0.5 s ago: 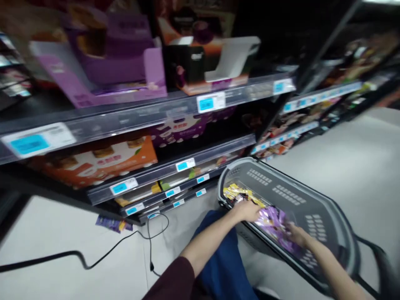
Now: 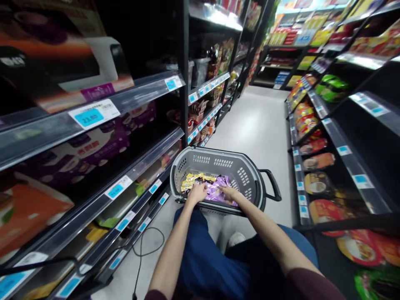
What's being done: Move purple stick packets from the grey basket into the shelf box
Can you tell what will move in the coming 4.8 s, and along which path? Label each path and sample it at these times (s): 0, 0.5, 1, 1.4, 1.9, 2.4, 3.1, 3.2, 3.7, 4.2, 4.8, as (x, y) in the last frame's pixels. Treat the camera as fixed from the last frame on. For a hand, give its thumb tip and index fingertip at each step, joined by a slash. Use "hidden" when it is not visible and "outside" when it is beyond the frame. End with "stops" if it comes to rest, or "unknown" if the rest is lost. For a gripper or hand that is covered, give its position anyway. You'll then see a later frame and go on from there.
purple stick packet: hidden (221, 185) (215, 173) (212, 169) (209, 170) (211, 173) (208, 181) stops

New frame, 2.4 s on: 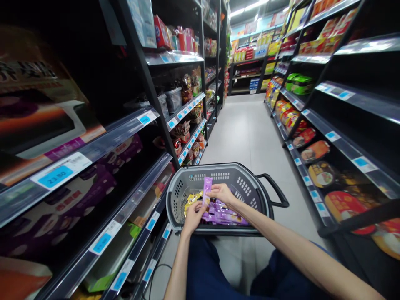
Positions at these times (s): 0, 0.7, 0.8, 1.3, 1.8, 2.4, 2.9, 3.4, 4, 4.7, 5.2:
purple stick packet: (206, 195) (205, 204) (206, 204) (204, 202) (205, 202) (205, 201) (206, 201) (207, 201) (212, 193) stops
right hand: (205, 195)/(207, 192) (204, 189)/(207, 192) (205, 189)/(207, 192) (204, 198)/(207, 196) (205, 199)/(208, 197) (205, 192)/(208, 198) (205, 195)/(205, 196) (206, 189)/(207, 196) (214, 177)/(214, 186) (210, 183)/(216, 184) (210, 185)/(217, 182)

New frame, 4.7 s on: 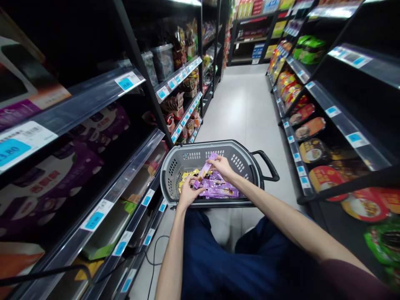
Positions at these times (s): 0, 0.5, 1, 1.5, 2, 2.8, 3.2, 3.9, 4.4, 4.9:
purple stick packet: (205, 169) (204, 169) (204, 168) (202, 166) (198, 176) (200, 175) (200, 175) stops
left hand: (205, 188)/(198, 181) (202, 183)/(201, 182) (201, 182)/(201, 180) (190, 177)/(187, 176) (182, 176)/(180, 175) (185, 177)/(182, 176) (185, 177)/(182, 176) (186, 177)/(183, 176) stops
right hand: (204, 161)/(210, 162) (204, 162)/(211, 159) (203, 164)/(207, 161) (200, 171)/(204, 169) (195, 181)/(197, 182) (195, 179)/(199, 182) (195, 179)/(198, 182) (195, 180)/(199, 181) (196, 179)/(200, 180) (196, 178)/(205, 179)

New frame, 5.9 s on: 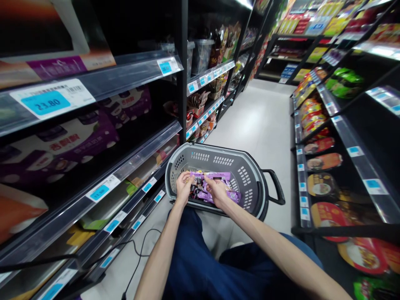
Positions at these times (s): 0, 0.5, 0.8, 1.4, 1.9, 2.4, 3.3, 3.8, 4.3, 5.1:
purple stick packet: (209, 176) (208, 175) (209, 176) (210, 177) (212, 174) (210, 171) (205, 169) stops
left hand: (194, 176)/(191, 174) (195, 176)/(191, 174) (195, 176)/(192, 174) (196, 177)/(193, 176) (199, 179)/(198, 176) (200, 180)/(198, 177) (200, 181)/(198, 177) (200, 180)/(198, 178) (200, 181)/(198, 178) (204, 185)/(198, 178)
right hand: (204, 176)/(209, 181) (203, 176)/(204, 180) (204, 175)/(205, 178) (209, 173)/(207, 176) (206, 177)/(211, 177) (201, 182)/(204, 179) (200, 181)/(200, 178) stops

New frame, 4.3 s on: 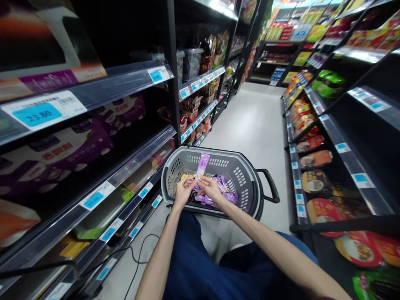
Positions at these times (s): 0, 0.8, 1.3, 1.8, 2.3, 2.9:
purple stick packet: (201, 171) (201, 171) (200, 171) (200, 170) (208, 176) (203, 178)
left hand: (196, 184)/(194, 181) (201, 188)/(194, 181) (196, 182)/(196, 183) (196, 181)/(195, 183) (194, 180)/(196, 178) (190, 178)/(190, 178)
right hand: (196, 182)/(196, 180) (196, 181)/(196, 183) (197, 180)/(201, 179) stops

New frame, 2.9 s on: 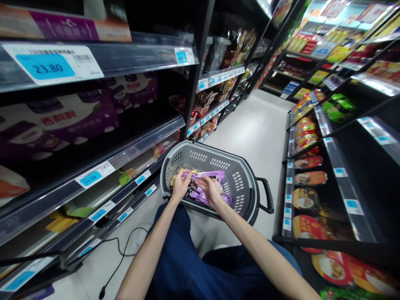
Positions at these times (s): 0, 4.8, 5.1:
right hand: (202, 177)/(204, 179) (213, 197)/(213, 191) (211, 197)/(212, 192)

